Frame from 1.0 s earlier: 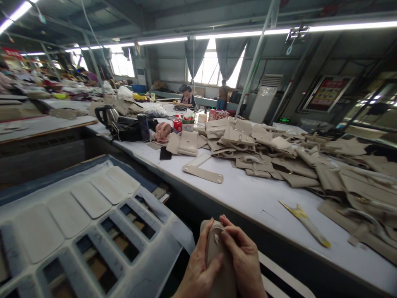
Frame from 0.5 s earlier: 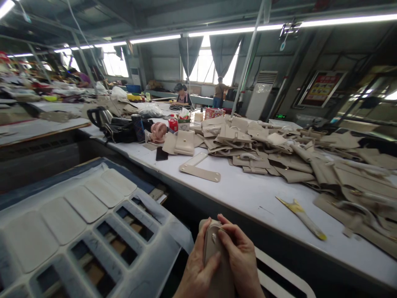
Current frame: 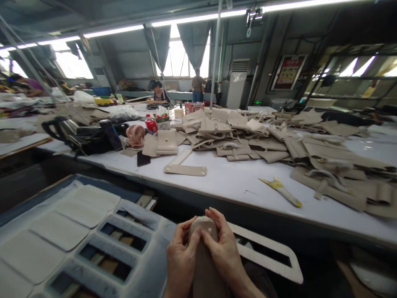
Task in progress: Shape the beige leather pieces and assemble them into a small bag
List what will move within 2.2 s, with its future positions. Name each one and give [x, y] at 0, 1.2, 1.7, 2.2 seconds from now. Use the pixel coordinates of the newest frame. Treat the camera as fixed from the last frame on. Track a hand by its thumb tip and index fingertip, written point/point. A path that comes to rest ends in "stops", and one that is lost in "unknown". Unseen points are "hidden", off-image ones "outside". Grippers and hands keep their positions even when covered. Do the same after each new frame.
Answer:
beige leather bag with studded base: [205, 263] [202, 275] [196, 290] outside
left hand: [198, 228]/[195, 221] [200, 221]/[199, 221] [159, 253]/[152, 237] outside/[160, 296]
right hand: [204, 233]/[208, 211] outside/[209, 256] outside/[231, 276] [200, 281]/[194, 270]

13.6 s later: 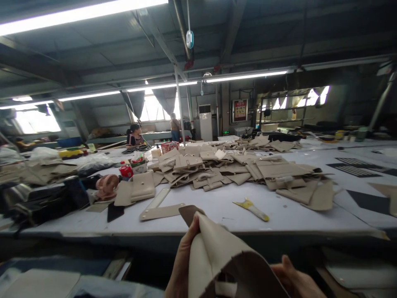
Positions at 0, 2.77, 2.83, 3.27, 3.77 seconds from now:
cream slotted base frame: hidden [230, 289] [231, 288] [234, 284] [229, 278]
beige leather bag outer shell: [226, 261] [229, 282] [230, 284] outside [229, 293]
left hand: [202, 217]/[211, 222] [197, 248]/[195, 260] unknown

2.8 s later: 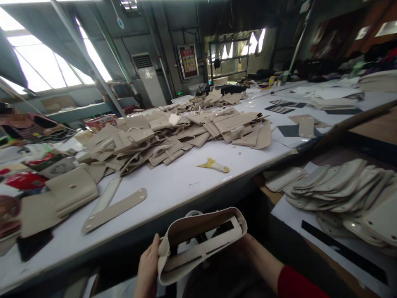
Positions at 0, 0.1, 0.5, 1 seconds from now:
cream slotted base frame: [203, 247] [204, 245] [207, 237] [201, 238]
beige leather bag outer shell: [202, 242] [203, 243] [209, 249] [203, 250]

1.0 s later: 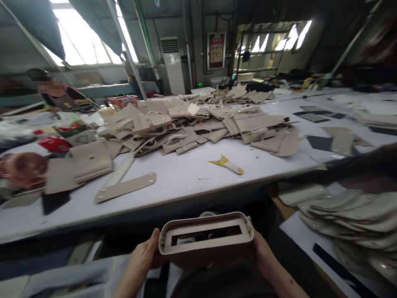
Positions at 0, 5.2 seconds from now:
cream slotted base frame: [207, 235] [211, 244]
beige leather bag outer shell: [207, 248] [209, 259]

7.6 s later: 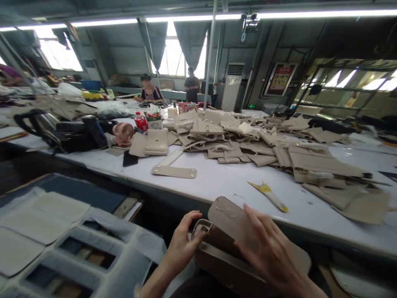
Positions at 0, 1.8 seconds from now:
taupe bag lining with oval base: [248, 238] [237, 247]
right hand: [241, 238]/[244, 207] [221, 247]/[207, 233]

